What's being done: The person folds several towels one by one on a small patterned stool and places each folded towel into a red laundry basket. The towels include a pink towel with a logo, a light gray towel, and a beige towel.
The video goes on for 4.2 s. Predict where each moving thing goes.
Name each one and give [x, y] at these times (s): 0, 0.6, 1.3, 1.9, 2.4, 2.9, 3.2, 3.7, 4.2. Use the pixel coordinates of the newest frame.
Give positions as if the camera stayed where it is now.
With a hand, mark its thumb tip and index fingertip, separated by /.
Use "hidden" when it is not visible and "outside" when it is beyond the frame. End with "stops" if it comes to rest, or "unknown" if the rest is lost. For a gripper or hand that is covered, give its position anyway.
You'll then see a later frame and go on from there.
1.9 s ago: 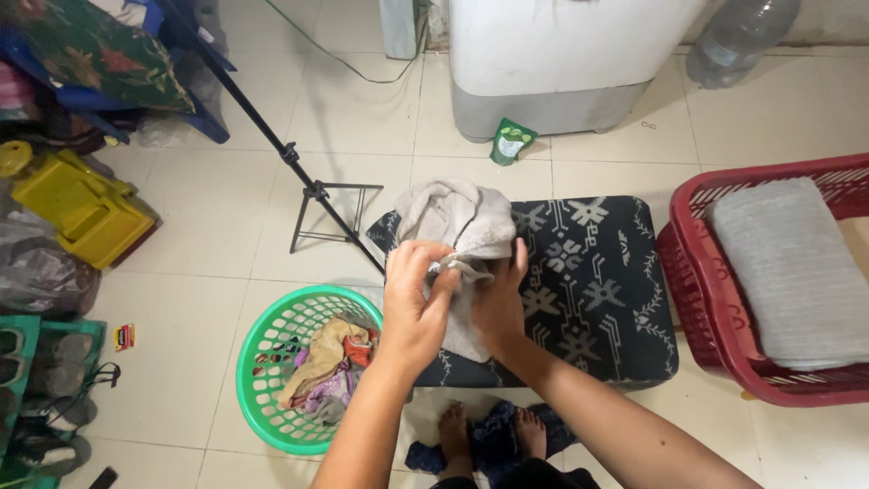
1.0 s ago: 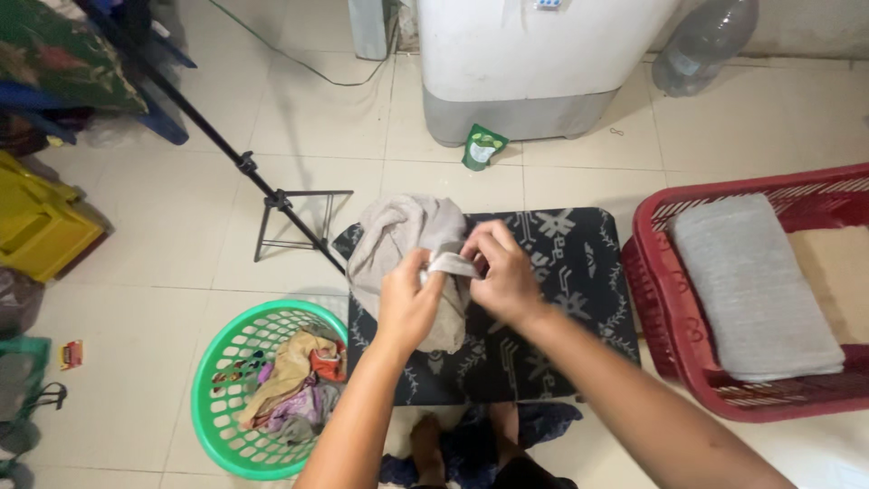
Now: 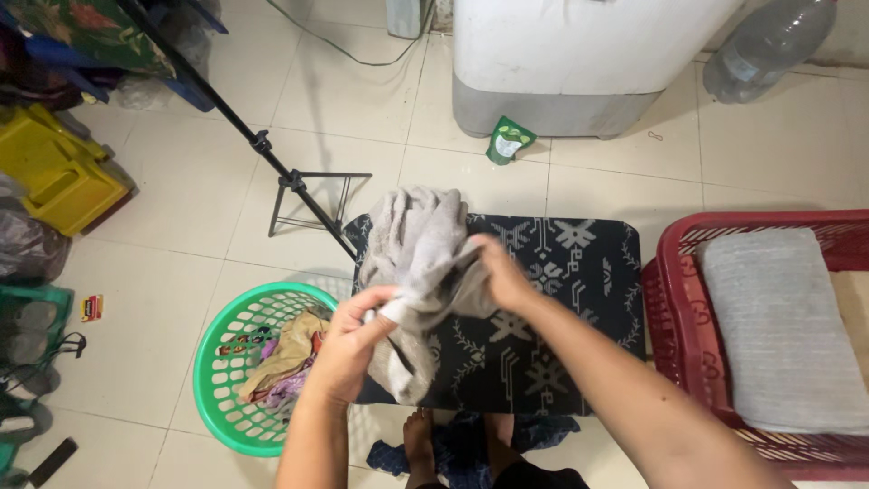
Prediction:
beige towel with a dark patch: [421, 272] [423, 274] [425, 278] [424, 275] [419, 269] [508, 249] [507, 274] [537, 144] [505, 269]
left hand: [396, 315]/[406, 297] [456, 295]/[457, 274] [418, 318]/[434, 306] [439, 301]/[438, 277] [478, 298]/[482, 292] [410, 308]/[403, 292] [393, 326]/[390, 304] [312, 183]/[305, 170] [319, 253]/[322, 248]
right hand: [480, 254]/[460, 253] [486, 289]/[483, 272] [491, 292]/[479, 283] [496, 289]/[493, 280] [500, 304]/[485, 271] [748, 230]/[769, 225] [735, 228]/[754, 220] outside [711, 240]/[699, 252]

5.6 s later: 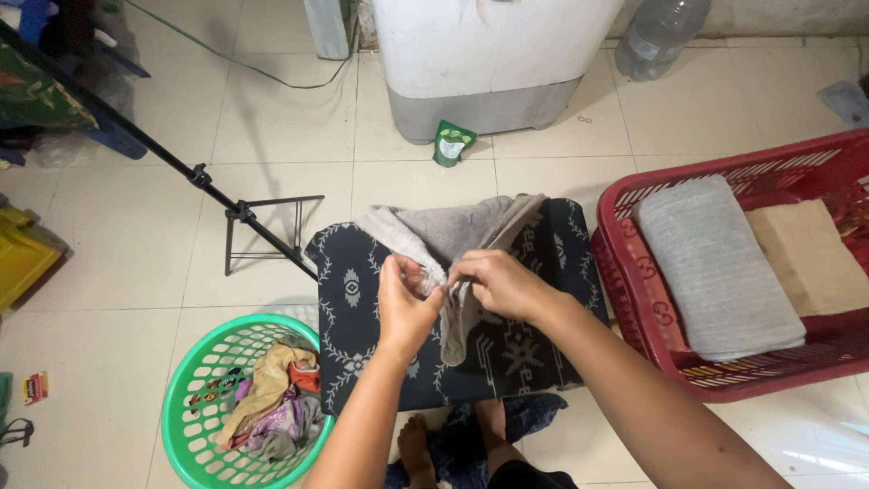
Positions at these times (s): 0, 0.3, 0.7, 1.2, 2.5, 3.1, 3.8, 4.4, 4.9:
beige towel with a dark patch: [451, 242] [451, 233] [452, 229] [448, 234] [446, 217] [458, 229] [487, 197] [482, 128] [469, 180]
left hand: [439, 290]/[414, 272] [447, 282]/[427, 263] [447, 272]/[423, 261] [427, 296]/[420, 282] [424, 289]/[394, 257] [440, 319]/[444, 304] [425, 273]/[416, 273] [377, 131]/[377, 90] [346, 162]/[346, 137]
right hand: [475, 287]/[450, 279] [472, 280]/[440, 260] [473, 266]/[447, 247] [482, 214]/[456, 193] [502, 176]/[495, 148] [501, 198]/[484, 169] [566, 130]/[574, 105] [591, 105]/[614, 94] [572, 151]/[577, 129]

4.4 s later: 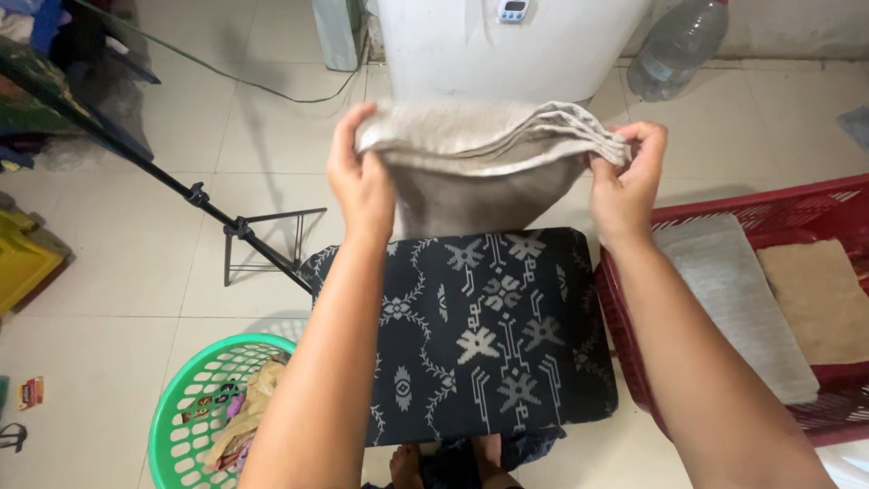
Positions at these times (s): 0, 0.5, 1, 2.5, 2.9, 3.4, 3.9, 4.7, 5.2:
beige towel with a dark patch: [478, 163] [464, 215] [453, 180] [432, 348] [434, 334] [438, 279] [435, 280] [435, 344] [431, 345]
left hand: [368, 163]/[368, 122] [335, 193]/[336, 167] [296, 192]/[292, 164] [343, 465]/[347, 444] [370, 446]/[367, 443] [378, 314]/[360, 319] [379, 291]/[380, 292] [377, 403]/[380, 400] [379, 386]/[355, 371]
right hand: [594, 142]/[618, 133] [574, 186]/[579, 164] [583, 164]/[606, 147] [547, 442]/[549, 431] [533, 420]/[536, 404] [498, 292]/[516, 288] [488, 288]/[493, 289] [500, 388]/[505, 372] [482, 376]/[485, 336]

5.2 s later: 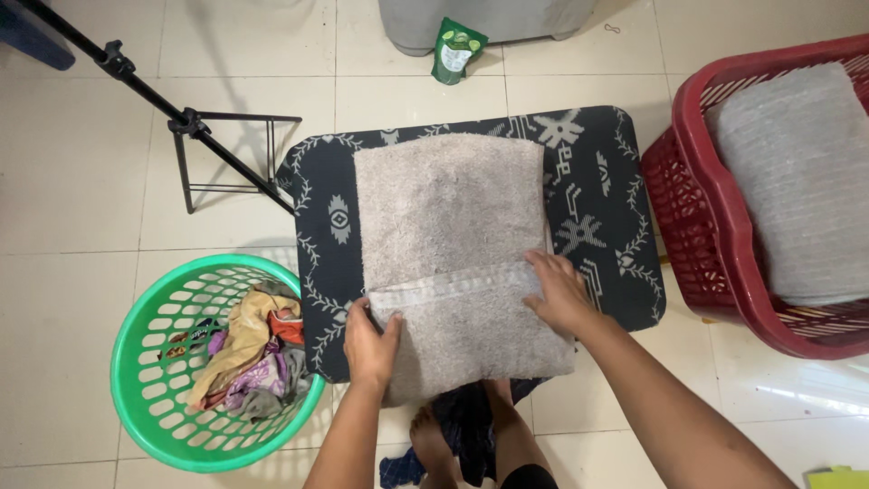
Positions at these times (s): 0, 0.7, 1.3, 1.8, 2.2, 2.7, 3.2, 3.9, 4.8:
beige towel with a dark patch: [459, 265] [463, 214] [456, 210] [454, 220] [457, 215] [464, 252] [465, 233] [467, 229] [463, 249]
left hand: [397, 317]/[365, 301] [377, 198]/[359, 199] [375, 246]/[370, 255] [395, 301]/[358, 278] [378, 301]/[379, 285] [371, 269]/[365, 261] [376, 232]/[363, 241] [425, 216]/[402, 193] [406, 264]/[402, 278]
right hand: [523, 300]/[526, 251] [544, 171]/[563, 154] [530, 205]/[538, 203] [544, 278]/[567, 254] [548, 296]/[544, 276] [547, 240]/[551, 234] [548, 194]/[563, 190] [510, 200]/[523, 179] [524, 231]/[538, 230]

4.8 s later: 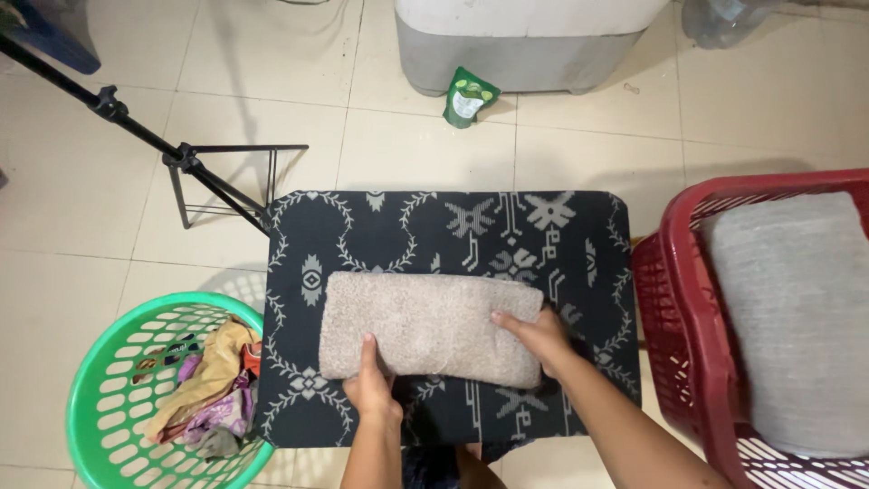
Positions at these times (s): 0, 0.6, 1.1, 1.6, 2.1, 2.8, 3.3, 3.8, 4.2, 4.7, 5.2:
beige towel with a dark patch: [432, 327] [439, 336] [544, 315] [747, 304] [745, 308] [771, 304] [778, 313] [767, 325] [765, 319] [758, 320] [790, 326]
left hand: [369, 339]/[367, 347] [363, 364]/[368, 329] [496, 368]/[497, 307] outside/[868, 269] [849, 306]/[760, 295] outside/[782, 292] outside outside outside outside outside/[865, 259]
right hand: [496, 320]/[515, 313] [551, 379]/[531, 359] [774, 439]/[719, 380] outside outside outside outside [860, 264]/outside outside outside outside

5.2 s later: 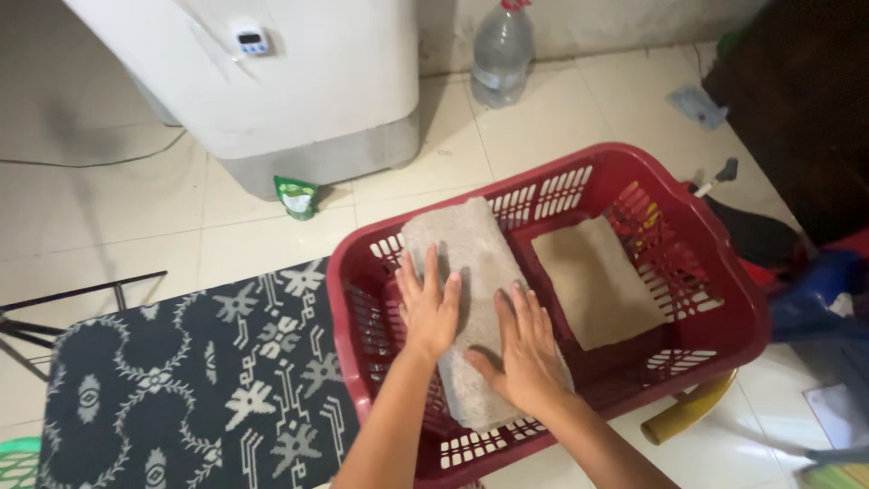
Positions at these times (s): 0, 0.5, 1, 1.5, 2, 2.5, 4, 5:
beige towel with a dark patch: [478, 312] [515, 299] [515, 299] [515, 299] hidden hidden hidden hidden
left hand: [457, 280]/[432, 252] [254, 346]/[281, 317] outside/[47, 446] outside outside outside outside outside
right hand: [468, 356]/[502, 292] [328, 348]/[340, 286] [62, 468]/[44, 408] outside outside outside outside outside

